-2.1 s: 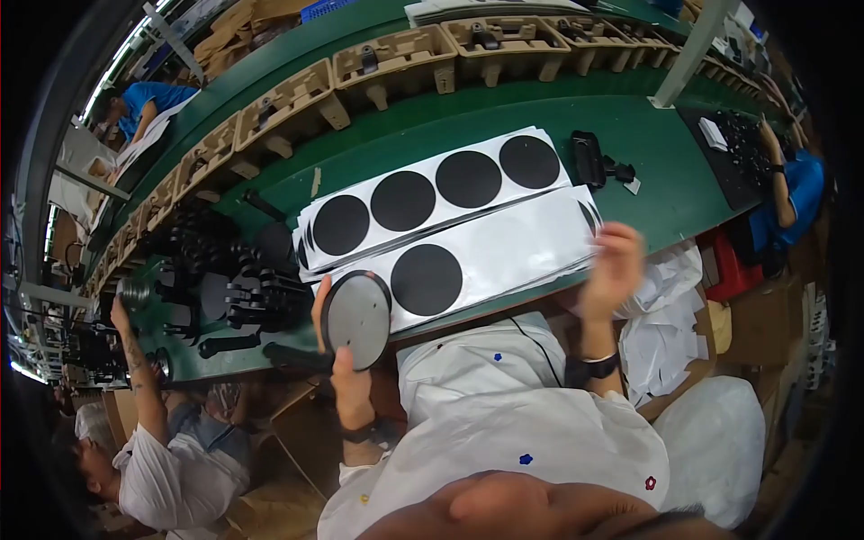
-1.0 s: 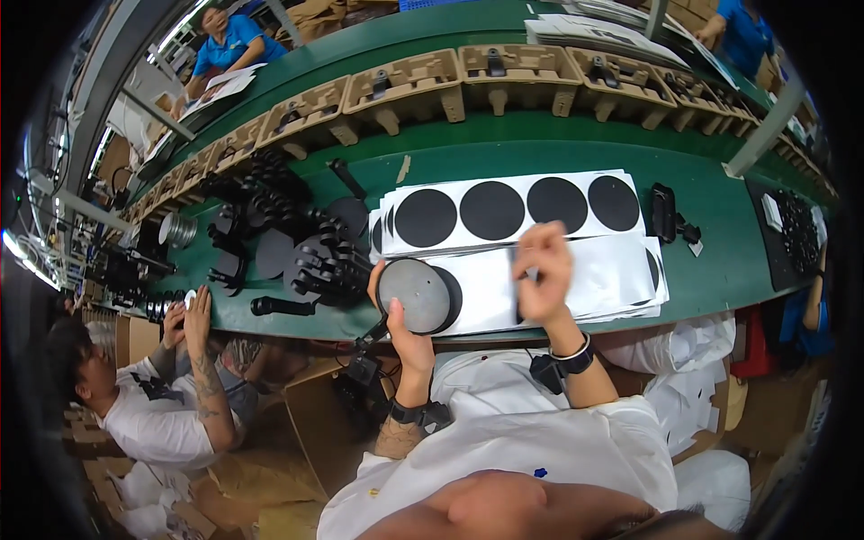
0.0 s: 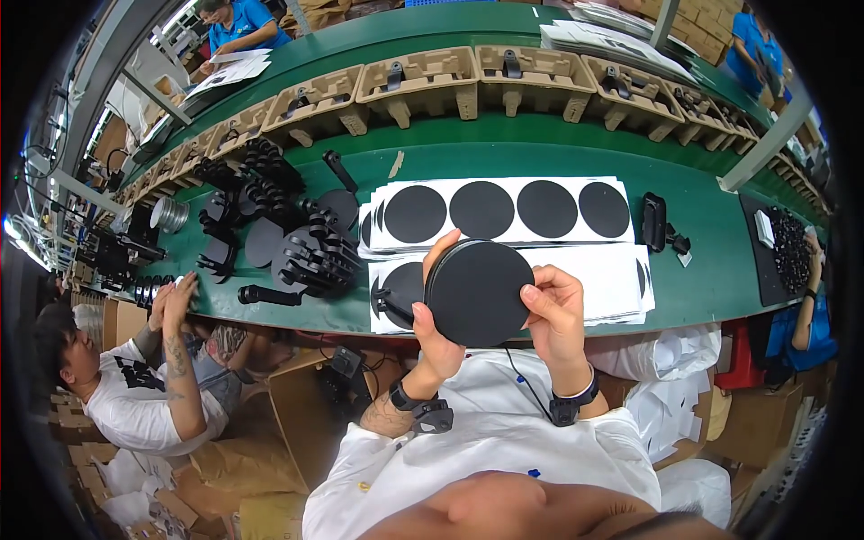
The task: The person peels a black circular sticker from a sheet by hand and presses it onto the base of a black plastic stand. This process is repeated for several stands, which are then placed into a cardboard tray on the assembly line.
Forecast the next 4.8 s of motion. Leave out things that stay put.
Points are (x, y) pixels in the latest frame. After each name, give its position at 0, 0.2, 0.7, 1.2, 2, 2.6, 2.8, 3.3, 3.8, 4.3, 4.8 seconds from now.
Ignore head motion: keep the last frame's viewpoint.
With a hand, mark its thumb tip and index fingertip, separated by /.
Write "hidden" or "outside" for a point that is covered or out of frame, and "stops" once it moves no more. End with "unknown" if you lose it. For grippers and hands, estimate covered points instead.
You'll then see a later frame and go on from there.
black plastic stand: (470, 290) (467, 290) (451, 296) (435, 300) (462, 299) (517, 280) (519, 283) (522, 282) (529, 278) (637, 98) (604, 84)
black circular sticker: (482, 293) (475, 292) (455, 295) (428, 299) hidden hidden hidden hidden hidden (638, 94) hidden
left hand: (410, 300)/(457, 237) (426, 297)/(451, 234) (439, 327)/(440, 245) (404, 313)/(426, 244) (452, 297)/(437, 275) (485, 306)/(486, 288) (485, 308)/(486, 287) (473, 295)/(471, 283) (492, 308)/(486, 289) (194, 293)/(176, 289) (267, 299)/(265, 256)
right hand: (525, 287)/(525, 290) (519, 290)/(519, 288) (494, 289)/(502, 286) (495, 287)/(517, 276) (505, 297)/(503, 291) (541, 287)/(561, 274) (541, 289)/(560, 274) (548, 287)/(563, 268) (548, 292)/(578, 270) (648, 111)/(657, 84) (608, 86)/(617, 87)

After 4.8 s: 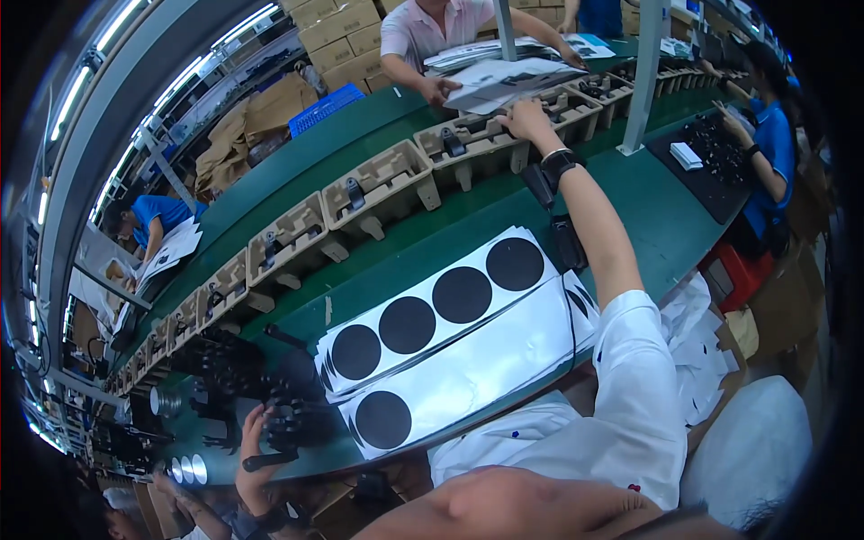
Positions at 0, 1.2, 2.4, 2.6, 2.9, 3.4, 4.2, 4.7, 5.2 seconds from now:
black plastic stand: hidden (367, 378) (367, 394) (376, 398) (372, 410) (363, 414) (343, 426) (346, 419) (366, 396)
black circular sticker: (514, 263) (514, 263) (451, 371) (387, 412) (374, 412) (357, 419) (346, 426) (329, 421) (335, 291)
left hand: (290, 455)/(272, 418) (361, 388)/(347, 359) (329, 406)/(351, 356) (321, 414)/(363, 355) (309, 429)/(353, 365) (313, 433)/(350, 373) (334, 445)/(321, 383) (362, 440)/(304, 391) (353, 416)/(335, 402)
right hand: (503, 124)/(511, 120) (480, 280)/(446, 280) (500, 368)/(514, 361) (435, 401)/(449, 393) (423, 402)/(434, 399) (409, 413)/(420, 410) (400, 398)/(411, 389) (382, 433)/(377, 425) (388, 401)/(384, 369)

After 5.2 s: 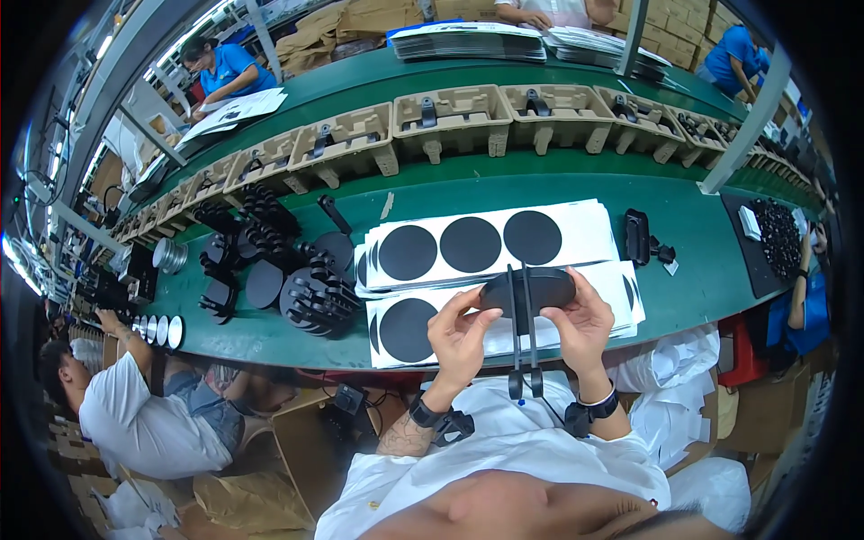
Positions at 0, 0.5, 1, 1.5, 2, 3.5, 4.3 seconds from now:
black plastic stand: (527, 292) (554, 103) (602, 104) hidden hidden hidden hidden
black plastic stand: hidden hidden hidden (232, 307) (386, 288) (390, 316) (375, 323)
black circular sticker: (545, 182) (555, 101) hidden hidden hidden hidden hidden
black circular sticker: (532, 238) (532, 238) (532, 238) (532, 238) (532, 238) (456, 320) (446, 330)
left hand: (493, 312)/(485, 289) (284, 338)/(265, 335) (302, 342)/(285, 297) (280, 327)/(245, 273) (378, 305)/(368, 254) (324, 307)/(383, 258) (333, 326)/(370, 265)
right hand: (549, 303)/(562, 268) (578, 119)/(569, 81) (601, 108)/(604, 102) (500, 212)/(470, 196) (476, 239)/(442, 228) (448, 325)/(453, 325) (430, 334)/(432, 330)

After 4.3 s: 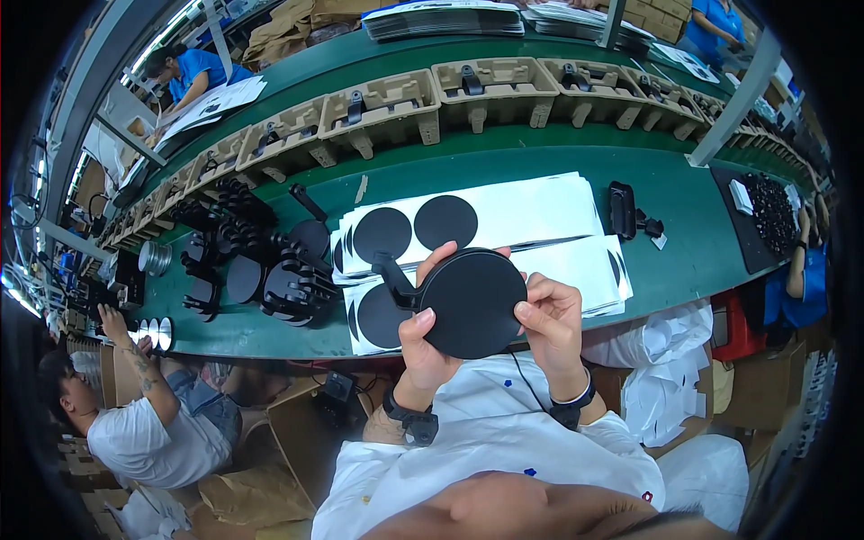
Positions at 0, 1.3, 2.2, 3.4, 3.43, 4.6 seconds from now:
black plastic stand: (468, 301) (422, 308) (405, 308) (477, 122) (489, 102) (543, 71)
black circular sticker: (474, 305) (428, 312) (404, 310) hidden hidden hidden
left hand: (427, 309)/(450, 237) (382, 326)/(405, 248) (351, 300)/(390, 256) (450, 364)/(433, 304) (423, 354)/(407, 308) (248, 328)/(217, 283)
right hand: (518, 308)/(521, 304) (476, 313)/(479, 307) (426, 268)/(446, 255) (515, 139)/(502, 115) (525, 113)/(516, 91) (558, 77)/(559, 69)

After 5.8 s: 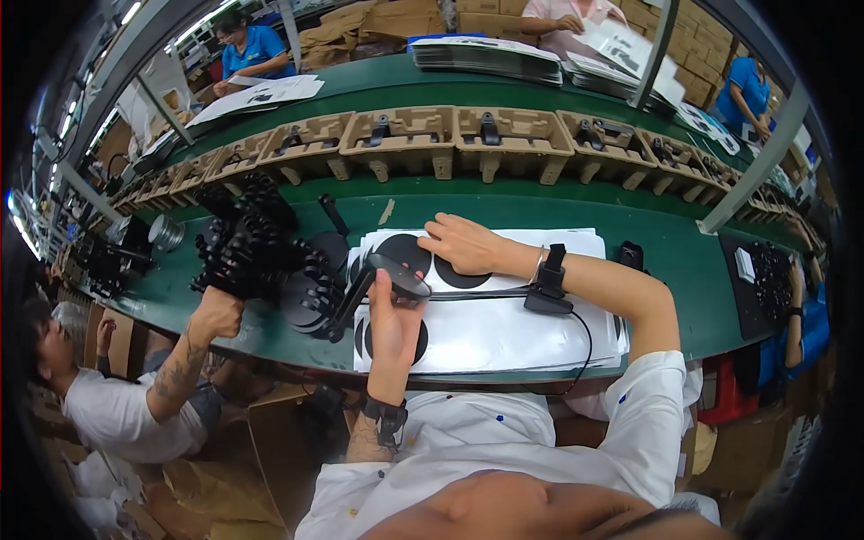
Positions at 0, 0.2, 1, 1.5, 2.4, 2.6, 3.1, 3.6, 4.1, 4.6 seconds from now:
black plastic stand: (397, 275) (398, 273) (407, 306) (434, 322) (413, 330) (413, 340) (398, 361) (427, 372) (413, 364) (424, 346)
black circular sticker: (463, 266) (463, 266) (520, 330) (460, 333) (442, 336) (442, 344) (436, 357) (475, 356) (434, 357) (449, 346)
left hand: (371, 273)/(395, 263) (373, 270)/(390, 260) (363, 298)/(396, 258) (368, 320)/(421, 269) (375, 336)/(413, 278) (379, 349)/(402, 280) (385, 382)/(395, 311) (393, 430)/(425, 329) (352, 352)/(399, 308) (423, 378)/(402, 300)
right hand: (448, 252)/(428, 244) (444, 250)/(423, 241) (543, 345)/(555, 337) (483, 342)/(489, 341) (456, 351)/(464, 354) (455, 357)/(464, 361) (458, 371)/(473, 359) (401, 382)/(441, 322) (450, 384)/(462, 348) (447, 387)/(438, 375)

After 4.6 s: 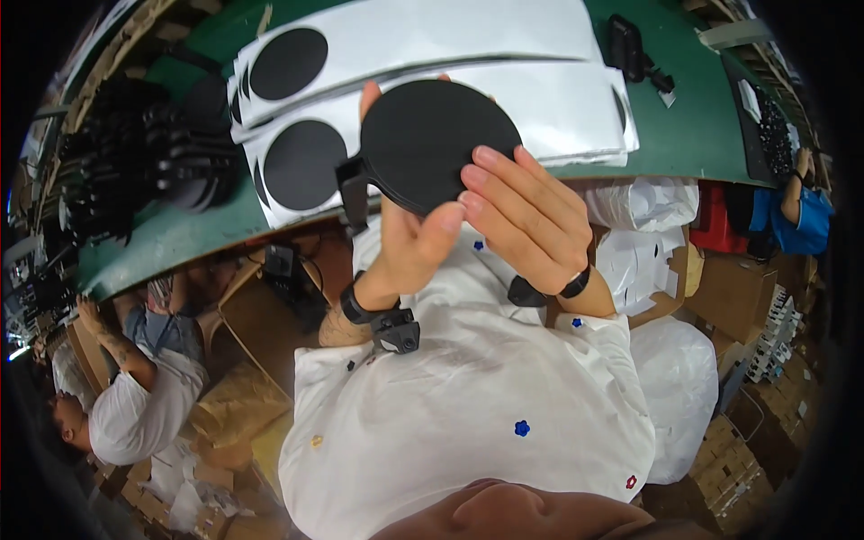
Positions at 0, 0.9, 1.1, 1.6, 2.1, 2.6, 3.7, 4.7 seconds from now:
black plastic stand: (436, 148) outside outside hidden hidden hidden hidden hidden
black plastic stand: hidden hidden hidden (194, 169) (156, 180) (129, 141) (182, 80) (207, 77)
left hand: (454, 204)/(374, 87) (142, 244)/(121, 228) (193, 207)/(182, 161) (208, 186)/(184, 147) (199, 209)/(153, 161) (182, 181)/(82, 161) (209, 67)/(191, 65) (239, 84)/(216, 70)

